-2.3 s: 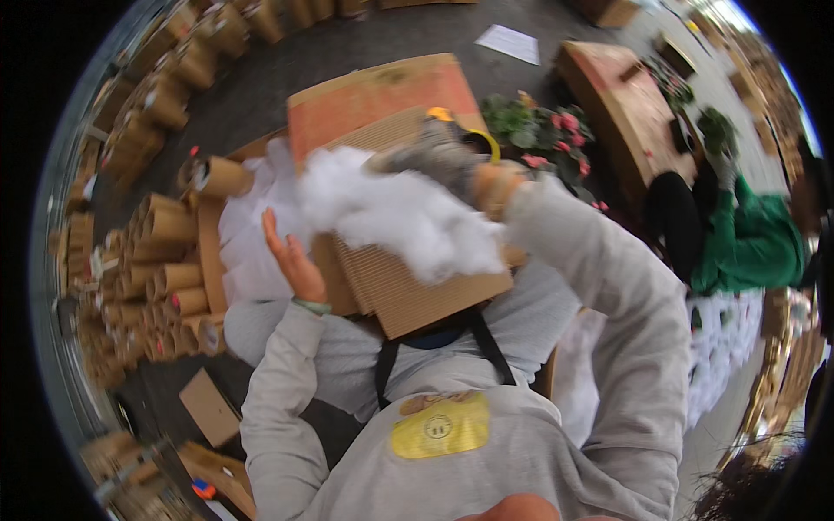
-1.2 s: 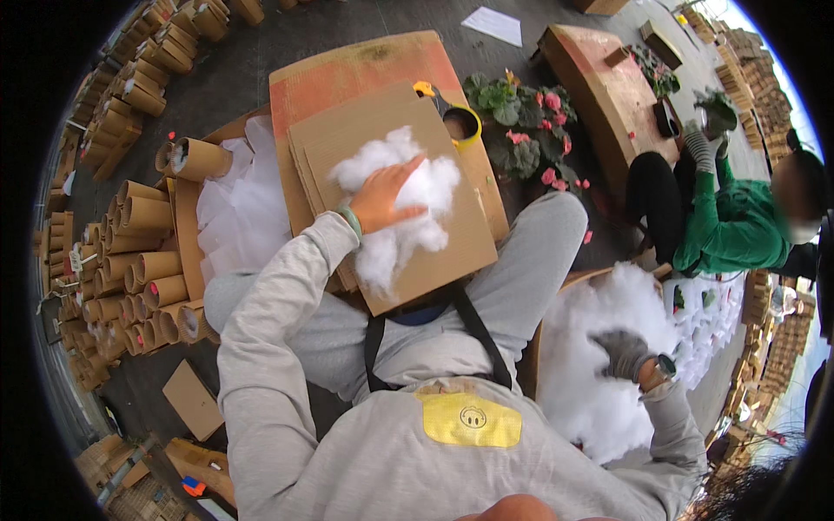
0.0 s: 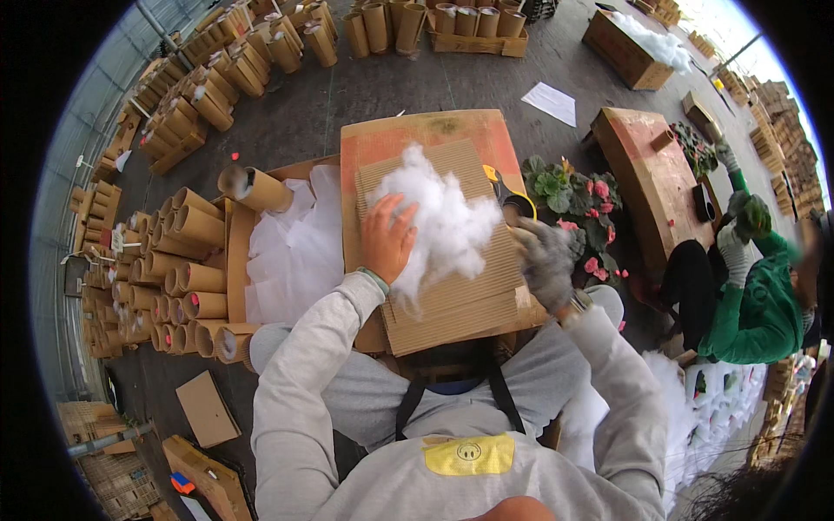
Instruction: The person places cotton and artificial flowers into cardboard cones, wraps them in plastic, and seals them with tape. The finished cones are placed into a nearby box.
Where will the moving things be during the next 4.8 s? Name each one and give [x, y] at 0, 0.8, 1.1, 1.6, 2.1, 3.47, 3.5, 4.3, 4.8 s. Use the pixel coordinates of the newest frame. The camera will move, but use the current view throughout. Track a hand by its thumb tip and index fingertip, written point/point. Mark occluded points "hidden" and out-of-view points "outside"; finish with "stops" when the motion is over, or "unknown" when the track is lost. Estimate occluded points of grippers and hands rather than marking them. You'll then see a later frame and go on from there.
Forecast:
white cotton wad: [437, 224] [429, 238] [430, 235] [440, 243] [429, 247] [409, 255] [410, 255] [380, 264] [424, 242]
potted plant with bright green leaves: hidden [557, 235] [557, 235] [557, 235] [557, 235] [557, 235] [557, 235] [583, 276] [628, 185]
left hand: [412, 226]/[416, 202] [459, 227]/[436, 192] [457, 215]/[440, 188] [437, 263]/[430, 222] [448, 239]/[444, 208] [433, 209]/[428, 174] [437, 205]/[435, 172] [441, 225]/[437, 191] [466, 264]/[470, 221]
right hand: [521, 250]/[515, 232] [459, 256]/[459, 214] [462, 284]/[474, 245] [452, 198]/[461, 174] [455, 384]/[445, 365] [622, 264]/[622, 262] [613, 277]/[615, 276] [546, 297]/[551, 299] [615, 224]/[604, 206]

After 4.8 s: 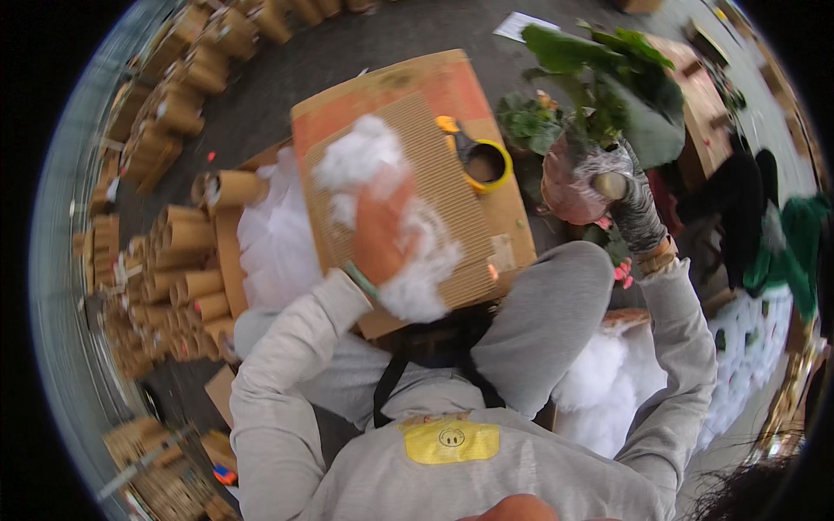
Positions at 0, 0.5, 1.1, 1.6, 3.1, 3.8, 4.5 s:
white cotton wad: [384, 215] [370, 160] [370, 160] [370, 160] [366, 250] [360, 242] hidden
corrugated cardboard sheet: [404, 208] [404, 208] [404, 208] [404, 208] [401, 240] [395, 262] [387, 248]
potted plant with bright green leaves: [593, 130] [361, 232] [368, 229] [384, 204] [390, 266] [395, 271] hidden
yellow tape dispenser: [476, 156] [476, 156] [476, 156] [485, 146] [481, 185] stops
left hand: [422, 238]/[417, 191] [473, 228]/[451, 168] [468, 222]/[470, 174] [448, 211]/[457, 164] [434, 274]/[433, 244] [390, 295]/[381, 265] [370, 228]/[382, 228]
right hand: [596, 175]/[585, 149] [469, 214]/[466, 168] [495, 205]/[492, 198] [489, 180]/[484, 157] [457, 279]/[451, 248] [425, 307]/[431, 268] [402, 225]/[419, 213]

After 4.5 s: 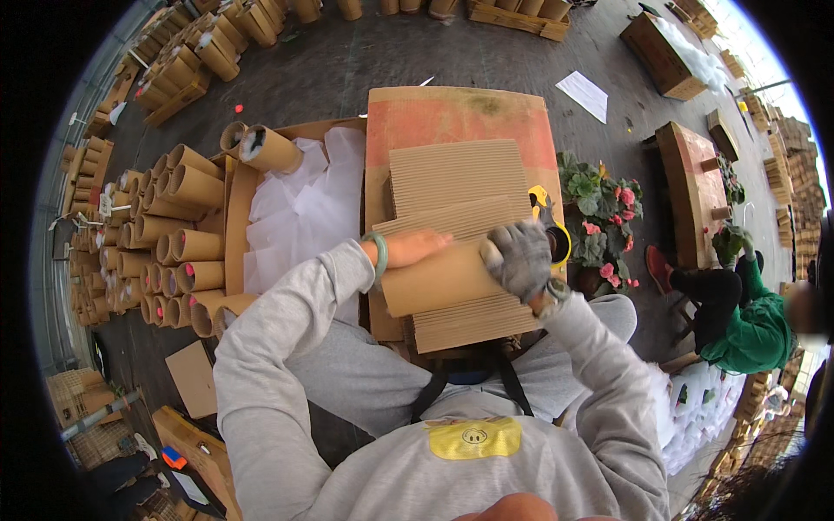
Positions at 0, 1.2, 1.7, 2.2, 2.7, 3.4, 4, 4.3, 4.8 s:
white cotton wad: hidden hidden hidden hidden hidden hidden [456, 316] [376, 247] [315, 150]
corrugated cardboard sheet: [450, 264] [452, 221] [430, 242] [449, 232] [450, 248] [449, 231] [418, 243] [343, 205] [312, 162]
potted plant with bright green leaves: hidden hidden hidden hidden hidden hidden hidden [353, 230] [296, 153]
yellow tape dispenser: [550, 228] [529, 213] [538, 245] [506, 318] [537, 349] [573, 259] [549, 226] stops
left hand: [446, 242]/[445, 244] [460, 245]/[470, 195] [456, 253]/[462, 207] [469, 255]/[482, 198] [465, 270]/[464, 210] [460, 251]/[465, 202] [375, 207]/[409, 205] [329, 233]/[323, 215] [300, 168]/[307, 168]
right hand: [483, 249]/[493, 241] [530, 247]/[532, 237] [557, 274]/[547, 248] [539, 309]/[492, 311] [555, 377]/[535, 350] [563, 273]/[566, 256] [486, 302]/[477, 258] [378, 222]/[376, 194] [412, 241]/[404, 219]

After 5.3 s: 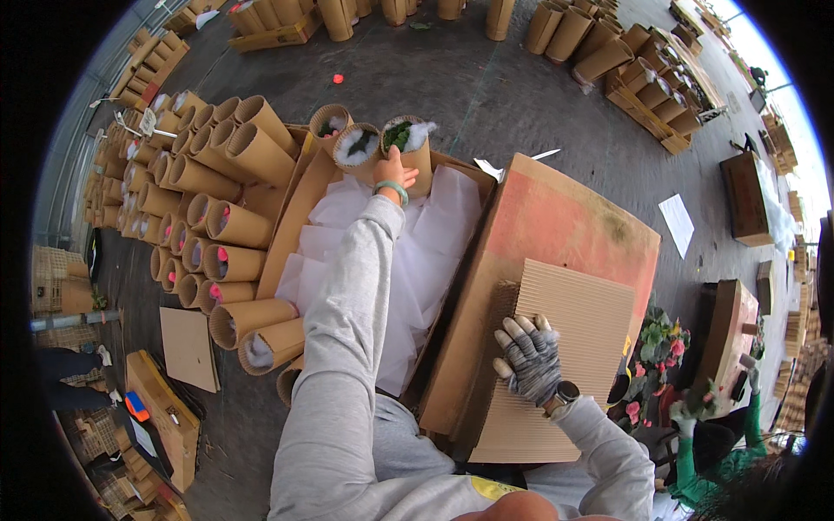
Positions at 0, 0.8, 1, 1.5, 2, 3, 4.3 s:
white cotton wad: [418, 133] [418, 143] [423, 139] [418, 150] stops
potted plant with bright green leaves: [399, 135] [399, 145] [403, 140] [397, 151] stops
white cotton wad: hidden hidden hidden hidden hidden [555, 497] [534, 369]
left hand: [391, 145]/[401, 161] [386, 157]/[395, 166] [391, 151]/[395, 164] [384, 168]/[387, 174] [570, 394]/[567, 349] [533, 383]/[556, 361] [529, 401]/[545, 379]
right hand: [498, 361]/[502, 334] [495, 360]/[500, 334] [495, 360]/[500, 334] [493, 357]/[498, 331] [578, 340]/[595, 317] [571, 484]/[571, 477] [589, 334]/[593, 321]

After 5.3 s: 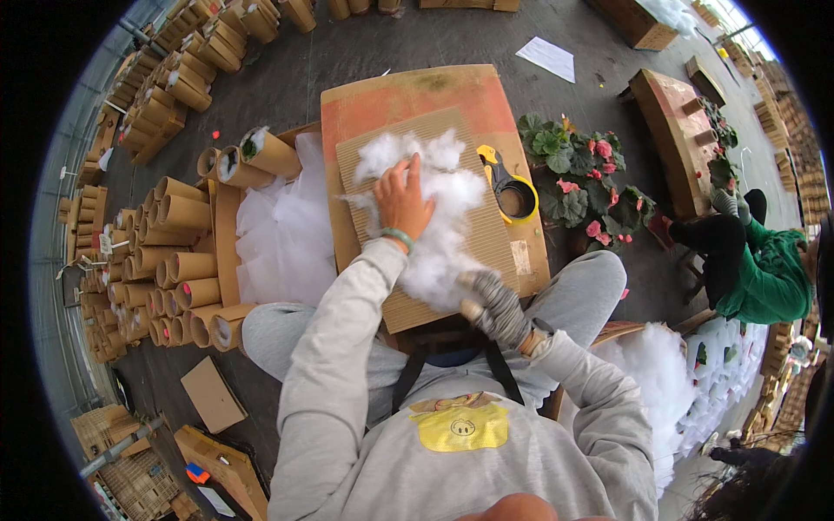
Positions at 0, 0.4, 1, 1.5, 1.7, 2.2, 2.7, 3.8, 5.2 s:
white cotton wad: [424, 215] [419, 224] [451, 212] [418, 220] [415, 220] [405, 231] [419, 208] [421, 213] [371, 256]
potted plant with pink flowers and dark leaves: [566, 201] [566, 201] [566, 201] [566, 201] [566, 201] [566, 201] [566, 201] [566, 201] [548, 213]
left hand: [431, 195]/[417, 160] [415, 185]/[394, 153] [451, 196]/[424, 157] [403, 183]/[400, 159] [400, 175]/[386, 140] [404, 188]/[394, 160] [413, 181]/[403, 153] [428, 223]/[407, 188] [402, 196]/[382, 158]
right hand: [465, 305]/[465, 284] [424, 189]/[423, 153] [433, 156]/[419, 121] [430, 261]/[439, 225] [440, 243]/[441, 216] [430, 211]/[424, 183] [708, 244]/[709, 247] [462, 166]/[461, 153] [534, 237]/[552, 233]

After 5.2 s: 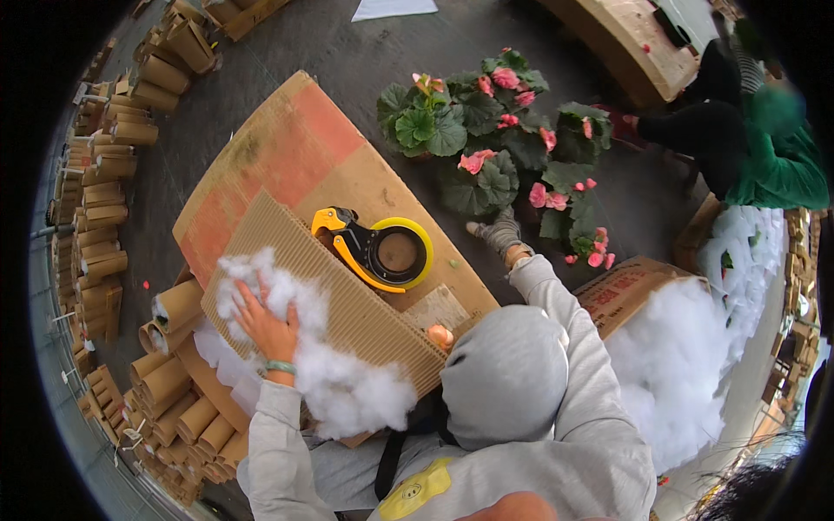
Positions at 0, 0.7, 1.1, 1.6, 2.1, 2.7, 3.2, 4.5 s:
yellow tape dispenser: [378, 250] [378, 250] [378, 250] [378, 250] [378, 250] [375, 228] [421, 467] [377, 267]
white cotton wad: [313, 352] [319, 326] [311, 331] [261, 301] [261, 301] [261, 301] [261, 301] [299, 363]
corrugated cardboard sheet: [319, 319] [319, 319] [319, 319] [319, 319] [319, 319] [319, 319] [319, 319] [346, 365]
potted plant with pink flowers and dark leaves: [480, 185] [513, 144] [306, 319] [325, 345] [323, 344] [318, 323] [311, 311] hidden
left hand: [292, 300]/[248, 276] [274, 283]/[229, 262] [403, 390]/[383, 364] [403, 328]/[349, 287] [403, 333]/[351, 293] [366, 327]/[311, 269] [359, 318]/[310, 248] [376, 416]/[334, 374]
right hand: [476, 222]/[497, 202] [530, 194]/[524, 175] [391, 367]/[369, 228] [425, 294]/[408, 241] [433, 312]/[422, 284] [373, 253]/[380, 212] [447, 464]/[428, 410] [414, 373]/[365, 332]

